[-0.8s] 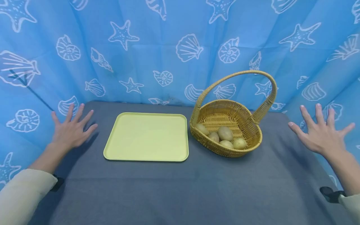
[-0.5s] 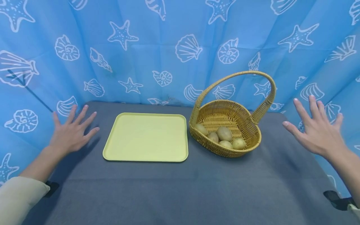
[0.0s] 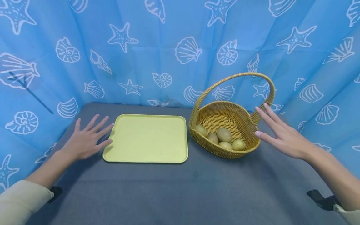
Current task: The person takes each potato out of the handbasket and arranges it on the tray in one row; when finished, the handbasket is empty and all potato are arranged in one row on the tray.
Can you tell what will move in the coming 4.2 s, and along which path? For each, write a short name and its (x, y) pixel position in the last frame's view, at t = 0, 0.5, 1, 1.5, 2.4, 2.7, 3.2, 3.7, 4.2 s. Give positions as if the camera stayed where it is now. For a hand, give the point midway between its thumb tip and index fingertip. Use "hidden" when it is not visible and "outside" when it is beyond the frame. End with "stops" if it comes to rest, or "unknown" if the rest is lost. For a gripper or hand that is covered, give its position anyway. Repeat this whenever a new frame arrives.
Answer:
small yellow oval potato: (238, 145) (238, 145) (238, 145) (239, 145) (239, 146) (239, 145) (235, 136) (208, 134) (172, 137)
left hand: (115, 133) (118, 141) (117, 142) unknown
right hand: (260, 120) (248, 130) (244, 140) (241, 140) (240, 144) (240, 141) (237, 132) (212, 131) (177, 135)

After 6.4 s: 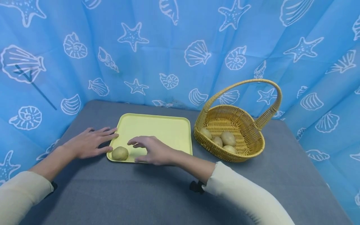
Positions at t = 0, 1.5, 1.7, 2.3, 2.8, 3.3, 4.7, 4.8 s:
large tan potato: (228, 139) (228, 139) (228, 139) (228, 139) (228, 138) (230, 137) (176, 143) (171, 144)
right hand: (135, 152) (237, 129) (236, 131) (233, 134) (231, 135) (233, 133) (180, 141) (175, 143)

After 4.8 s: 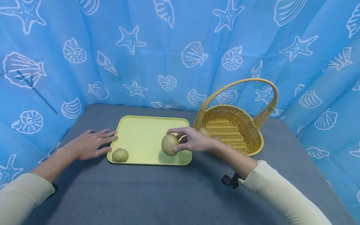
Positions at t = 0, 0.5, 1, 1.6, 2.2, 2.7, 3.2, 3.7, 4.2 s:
large tan potato: (170, 144) (151, 148) (138, 153) stops
right hand: (173, 143) (153, 147) (141, 149) (148, 149) (195, 142) (225, 140) (234, 144) (232, 148) (231, 145)

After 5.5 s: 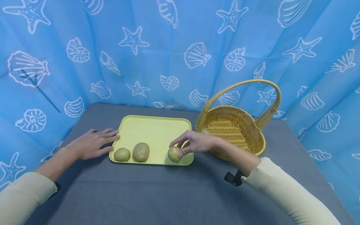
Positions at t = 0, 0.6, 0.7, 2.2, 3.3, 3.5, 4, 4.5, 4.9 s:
small round yellow potato: (175, 154) (155, 155) stops
brown oblong potato: (218, 142) (218, 142) (218, 142) (218, 142) (218, 141) (219, 141) (224, 139) (212, 140) (193, 149)
right hand: (177, 152) (158, 151) (158, 152) (222, 135) (221, 140) (220, 141) (226, 134) (215, 135) (196, 146)

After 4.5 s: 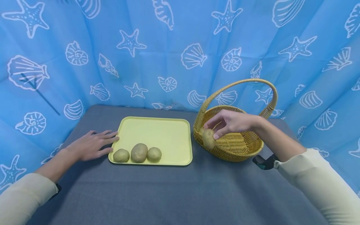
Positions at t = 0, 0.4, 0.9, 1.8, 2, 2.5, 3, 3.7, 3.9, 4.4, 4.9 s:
brown oblong potato: (209, 139) (190, 149) (175, 153) (169, 155) stops
right hand: (212, 134) (193, 146) (180, 151) (175, 151) (182, 150) (211, 142) (215, 132) (208, 131) (208, 132) (209, 132) (213, 130)

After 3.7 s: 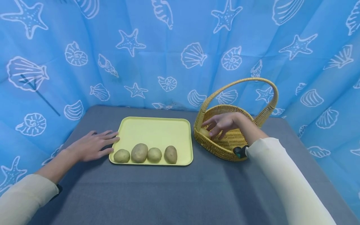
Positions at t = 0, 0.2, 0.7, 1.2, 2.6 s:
pale yellow potato: (205, 133) (205, 133) (205, 134) (210, 132) (183, 153)
right hand: (208, 131) (209, 131) (209, 132) (213, 130) (187, 152)

